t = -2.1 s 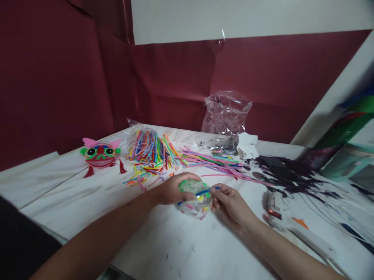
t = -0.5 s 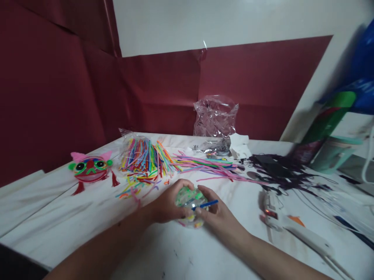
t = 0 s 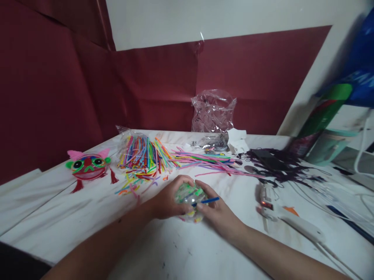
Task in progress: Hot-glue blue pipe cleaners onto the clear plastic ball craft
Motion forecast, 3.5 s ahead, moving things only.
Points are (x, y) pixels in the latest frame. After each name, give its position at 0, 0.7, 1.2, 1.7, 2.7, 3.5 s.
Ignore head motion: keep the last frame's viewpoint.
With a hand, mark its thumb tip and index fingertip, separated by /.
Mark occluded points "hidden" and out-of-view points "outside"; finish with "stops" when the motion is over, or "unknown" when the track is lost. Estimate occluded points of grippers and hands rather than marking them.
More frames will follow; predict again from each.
clear plastic ball with green decoration: (191, 202) (190, 206) (199, 199) (198, 200) (197, 203) (197, 204)
blue pipe cleaner: (203, 202) (199, 209) (207, 199) (206, 202) stops
pink lion head craft with red tassels: (88, 166) (88, 166) (88, 166) (88, 166) (91, 168) (79, 182)
left hand: (195, 210)/(193, 186) (188, 196)/(191, 183) (174, 177)/(171, 186) (177, 183)/(173, 192) (98, 159)/(96, 150) (84, 198)/(70, 177)
right hand: (196, 202)/(194, 182) (197, 202)/(196, 185) (206, 193)/(204, 180) (205, 195)/(203, 182) (202, 196)/(201, 182) (201, 200)/(200, 185)

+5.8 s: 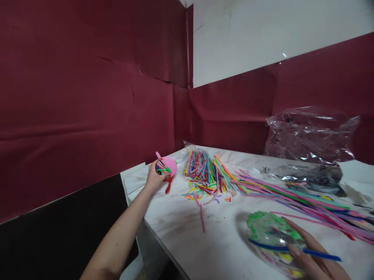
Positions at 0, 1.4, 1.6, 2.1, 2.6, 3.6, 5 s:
clear plastic ball with green decoration: (276, 242) (286, 231) (289, 227) (291, 230) (287, 232) (295, 229) (291, 234)
blue pipe cleaner: (292, 250) (301, 233) (300, 229) (305, 232) (305, 237) (293, 221) (308, 235)
pink lion head craft with red tassels: (166, 166) (177, 163) stops
left hand: (168, 173)/(160, 161) (265, 206)/(258, 200) (266, 212)/(258, 197) (285, 232)/(270, 207) (282, 235)/(267, 208) (251, 200)/(253, 199) (281, 233)/(266, 209)
right hand: (286, 240)/(280, 221) (306, 229)/(296, 213) (301, 223)/(295, 208) (306, 225)/(295, 211) (302, 230)/(290, 211) (320, 222)/(301, 217) (307, 227)/(289, 212)

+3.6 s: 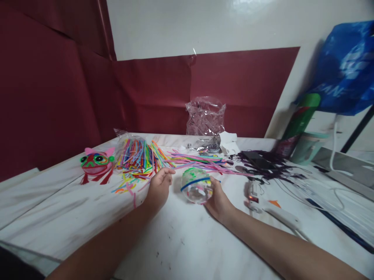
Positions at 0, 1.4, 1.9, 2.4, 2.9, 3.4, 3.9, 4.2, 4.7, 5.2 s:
clear plastic ball with green decoration: (196, 186) (194, 191) (193, 190) (187, 191) (181, 183) (189, 188) (190, 185) stops
blue pipe cleaner: (195, 181) (201, 187) (200, 184) (184, 179) (178, 171) (202, 189) (199, 189) (199, 189) (201, 187) (202, 185)
left hand: (172, 176)/(174, 174) (188, 194)/(182, 179) (188, 189)/(183, 177) (181, 182)/(184, 174) (173, 176)/(178, 166) (189, 200)/(184, 171) (182, 185)/(183, 169) (183, 186)/(184, 170) (190, 196)/(184, 172) (193, 199)/(185, 172)
right hand: (207, 175)/(199, 177) (200, 182)/(193, 176) (200, 180)/(193, 178) (207, 176)/(194, 173) (199, 181)/(195, 177) (195, 194)/(193, 175) (200, 183)/(196, 180) (200, 181)/(197, 181) (201, 179)/(195, 180) (196, 186)/(196, 178)

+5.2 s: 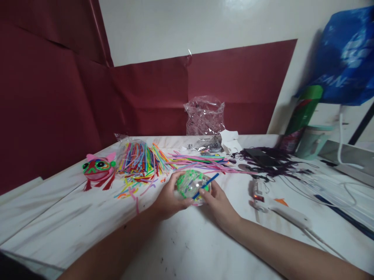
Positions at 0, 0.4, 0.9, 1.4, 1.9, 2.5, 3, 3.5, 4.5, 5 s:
clear plastic ball with green decoration: (193, 187) (192, 191) (193, 193) (190, 191) (192, 192) (191, 196) stops
blue pipe cleaner: (204, 187) (203, 191) (194, 198) (186, 189) (195, 205) (193, 211) (196, 213) stops
white hot glue gun: (265, 202) (265, 202) (265, 202) (265, 202) (265, 202) (261, 199) (254, 211) (247, 238) (247, 241) (242, 245)
left hand: (195, 201)/(186, 174) (194, 204)/(186, 173) (190, 210)/(189, 175) (192, 204)/(185, 173) (190, 209)/(194, 181) (188, 209)/(195, 182) (189, 215)/(195, 184) (192, 216)/(198, 186) (192, 216)/(199, 186) (189, 214)/(198, 185)
right hand: (198, 188)/(198, 179) (193, 197)/(198, 178) (192, 206)/(197, 175) (192, 203)/(196, 175) (230, 172)/(225, 158) (279, 212)/(273, 209) (248, 221)/(236, 219) (247, 251)/(238, 247) (244, 247)/(233, 244) (243, 247)/(237, 250)

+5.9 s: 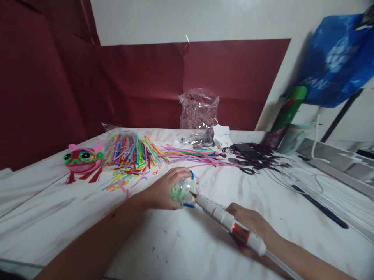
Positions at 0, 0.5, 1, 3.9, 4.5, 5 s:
white hot glue gun: (231, 224) (236, 219) (237, 218) (235, 221) hidden hidden
right hand: (232, 231)/(228, 230) (234, 223)/(234, 228) (236, 223)/(240, 232) (231, 227)/(229, 230) unknown

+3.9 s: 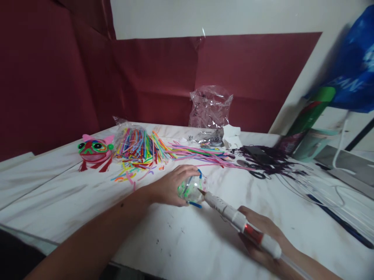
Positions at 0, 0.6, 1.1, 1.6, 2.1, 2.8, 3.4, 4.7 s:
clear plastic ball with green decoration: (193, 189) (193, 193) (193, 193) (191, 186) (187, 179) (193, 184) (195, 189) (196, 188)
blue pipe cleaner: (195, 205) (193, 210) (193, 209) (191, 199) (187, 179) (197, 195) (199, 197) (201, 194)
white hot glue gun: (243, 224) hidden hidden hidden (253, 199) (259, 202) stops
left hand: (188, 204)/(201, 176) (186, 201)/(203, 180) (186, 202)/(202, 179) (185, 202)/(195, 172) (186, 195)/(187, 163) (194, 202)/(196, 170) (194, 206)/(202, 175) (199, 203)/(204, 178)

